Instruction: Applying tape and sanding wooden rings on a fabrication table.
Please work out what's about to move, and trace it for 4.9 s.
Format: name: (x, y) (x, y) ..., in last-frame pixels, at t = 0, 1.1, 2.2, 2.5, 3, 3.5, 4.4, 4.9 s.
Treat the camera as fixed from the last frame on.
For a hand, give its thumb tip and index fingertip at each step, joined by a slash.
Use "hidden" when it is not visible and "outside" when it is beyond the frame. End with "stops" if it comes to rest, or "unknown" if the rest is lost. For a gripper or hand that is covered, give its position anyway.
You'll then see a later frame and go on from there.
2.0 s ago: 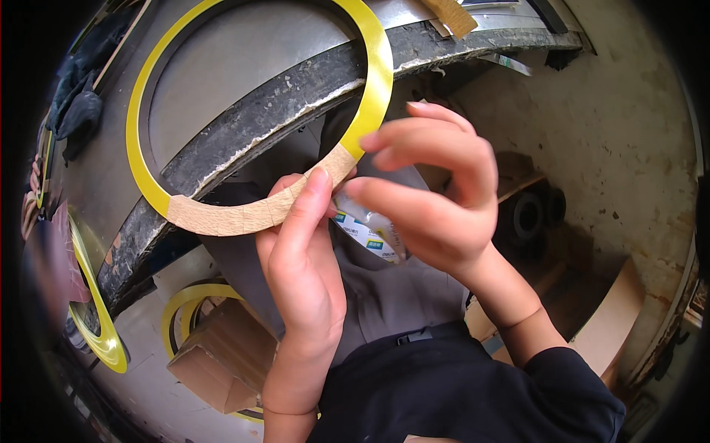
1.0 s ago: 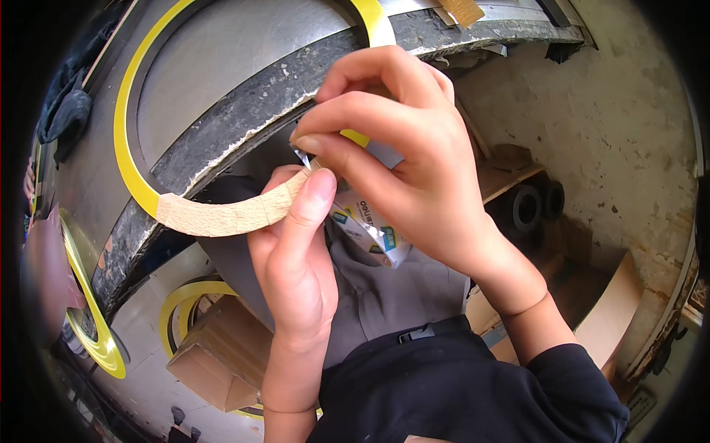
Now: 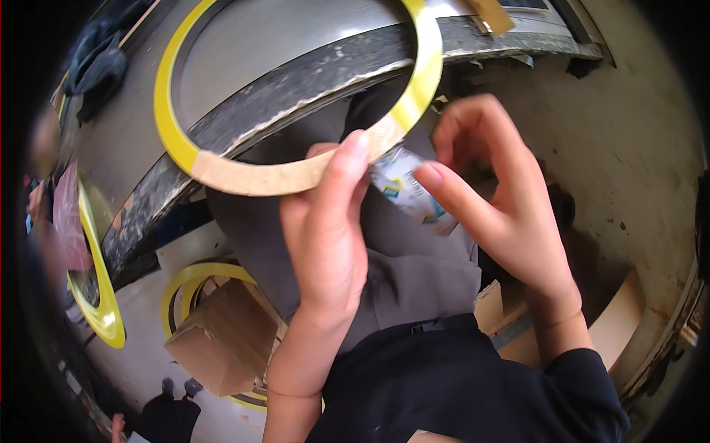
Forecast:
yellow ring partly wrapped in brown paper: (297, 72) (313, 82) (303, 131) (300, 138) (295, 142) stops
clear tape roll with white printed core: (413, 190) (359, 162) (329, 166) (339, 163) (329, 173) (412, 225) (428, 270) (439, 291)
left hand: (343, 139)/(358, 148) (340, 163)/(350, 164) (355, 238)/(368, 230) (362, 241)/(375, 228) (367, 238)/(370, 231) (380, 253)/(372, 210) (407, 256)/(391, 206) (405, 255)/(390, 213)
right hand: (422, 163)/(418, 144) (367, 166)/(339, 173) (378, 232)/(352, 215) (435, 181)/(431, 204) (297, 88)/(279, 152) (531, 195)/(421, 290) (386, 238)/(449, 311) (413, 252)/(457, 340)

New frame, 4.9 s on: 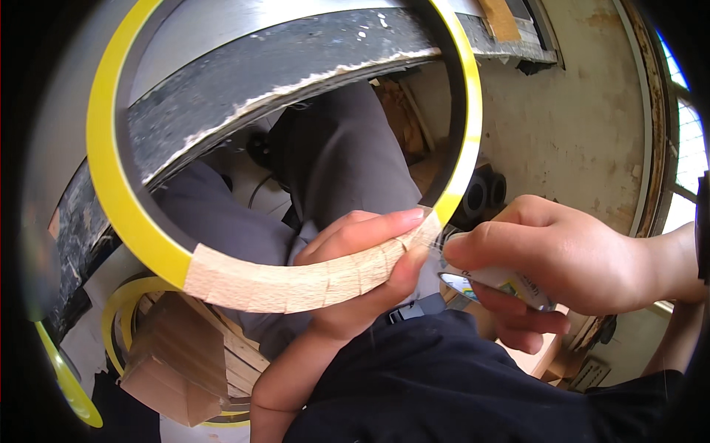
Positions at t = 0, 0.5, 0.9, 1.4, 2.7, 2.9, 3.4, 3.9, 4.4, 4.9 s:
yellow ring partly wrapped in brown paper: (284, 124) (280, 122) (261, 84) (212, 57) (238, 16) (245, 17) (244, 18) (245, 12) (235, 21) (237, 18)
clear tape roll with white printed core: (497, 282) (480, 282) (420, 230) (353, 216) (357, 171) (358, 173) (363, 172) (371, 171) (351, 159) (351, 161)
blade with black taped handle: hidden hidden hidden hidden hidden hidden (525, 136) (435, 180) (419, 191) (410, 181)
left hand: (420, 249)/(412, 206) (433, 284)/(391, 204) (410, 242)/(356, 156) (251, 205)/(248, 129) (342, 127)/(339, 112) (343, 133)/(337, 122) (343, 131)/(338, 116) (347, 143)/(332, 121) (316, 147)/(309, 119) (321, 153)/(321, 124)
right hand: (459, 248)/(523, 320) (434, 245)/(500, 314) (402, 213)/(421, 281) (355, 166)/(328, 121) unknown

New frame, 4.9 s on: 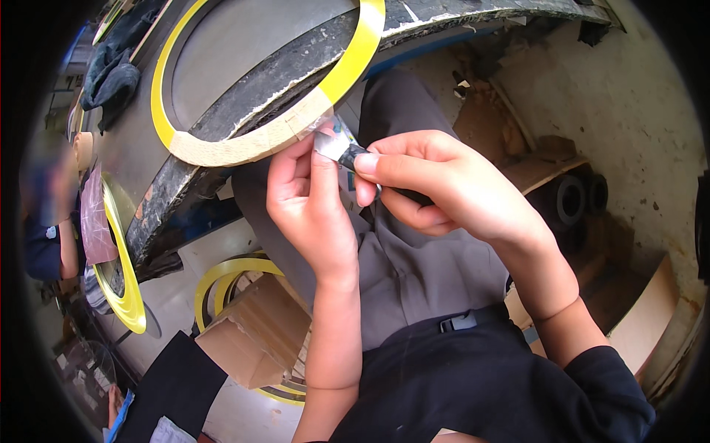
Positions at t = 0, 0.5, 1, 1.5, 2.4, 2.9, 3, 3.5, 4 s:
yellow ring partly wrapped in brown paper: (267, 58) (274, 64) (276, 57) (279, 61) (263, 53) (272, 52) (275, 51) (267, 43) (260, 54)
clear tape roll with white printed core: (346, 150) (356, 205) (324, 234) (106, 154) (118, 147) stops
blade with black taped handle: (349, 155) (431, 149) (396, 112) outside outside stops
left hand: (320, 146)/(324, 124) (337, 185)/(342, 185) (319, 238)/(316, 231) (137, 138)/(128, 121) (271, 158)/(256, 126) (316, 156)/(303, 106) (313, 155)/(298, 109) (272, 156)/(259, 105) (264, 173)/(256, 127)
right hand: (362, 157)/(372, 204) (442, 128)/(410, 149) (396, 104)/(363, 112) outside (395, 43)/(370, 44) (415, 69)/(362, 35) (424, 61)/(379, 31) (376, 100)/(322, 55) (353, 116)/(333, 91)

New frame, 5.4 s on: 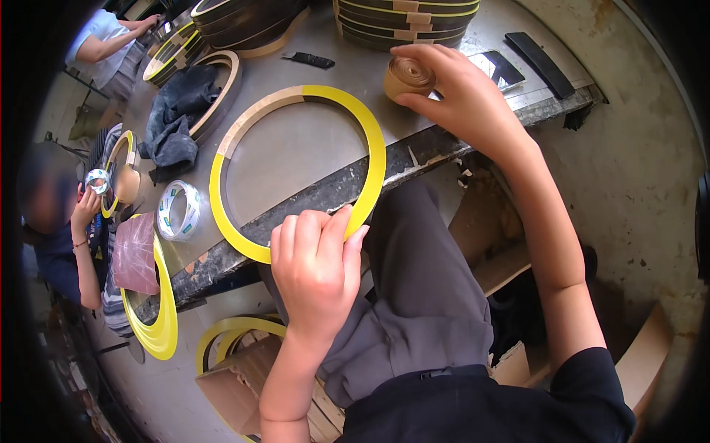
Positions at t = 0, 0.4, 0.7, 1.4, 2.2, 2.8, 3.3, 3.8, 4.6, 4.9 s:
yellow ring partly wrapped in brown paper: (297, 174) (296, 175) (296, 175) (296, 175) (296, 175) (314, 198) (314, 199) (319, 203) stops
roll of brown crepe paper strip: (409, 79) (394, 200) (367, 289) (377, 325) (375, 299) (363, 244) (347, 249) (368, 278) (391, 299) (400, 302)
left hand: (356, 233)/(347, 211) (331, 271)/(357, 245) (329, 343)/(356, 245) (365, 335)/(354, 292) (361, 306)/(338, 294) (346, 280)/(334, 266) (336, 254)/(325, 238) (355, 286)/(356, 273) (354, 275)/(360, 266) (355, 276)/(365, 266)
right hand: (407, 100)/(400, 59) (425, 268)/(399, 112) (389, 347)/(367, 364) (395, 348)/(383, 313) (379, 335)/(368, 290) (362, 266)/(351, 245) (352, 273)/(334, 241) (346, 298)/(375, 258) (387, 317)/(382, 295) (401, 304)/(393, 284)

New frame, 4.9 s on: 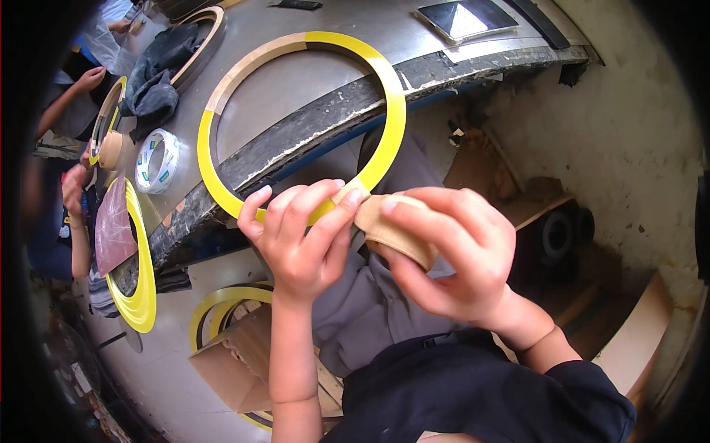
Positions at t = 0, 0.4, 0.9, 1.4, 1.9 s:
yellow ring partly wrapped in brown paper: (302, 131) (292, 135) (280, 140) (288, 134) (298, 136)
roll of brown crepe paper strip: (399, 230) (389, 214) (366, 190) (328, 139) hidden
left hand: (346, 212)/(357, 197) (357, 202)/(345, 191) (356, 201)/(323, 201) (358, 213)/(321, 216) (338, 245)/(330, 231)
right hand: (400, 237)/(391, 204) (381, 203)/(368, 164) (364, 179)/(338, 152) (310, 139)/(351, 146) (292, 124)/(337, 148)

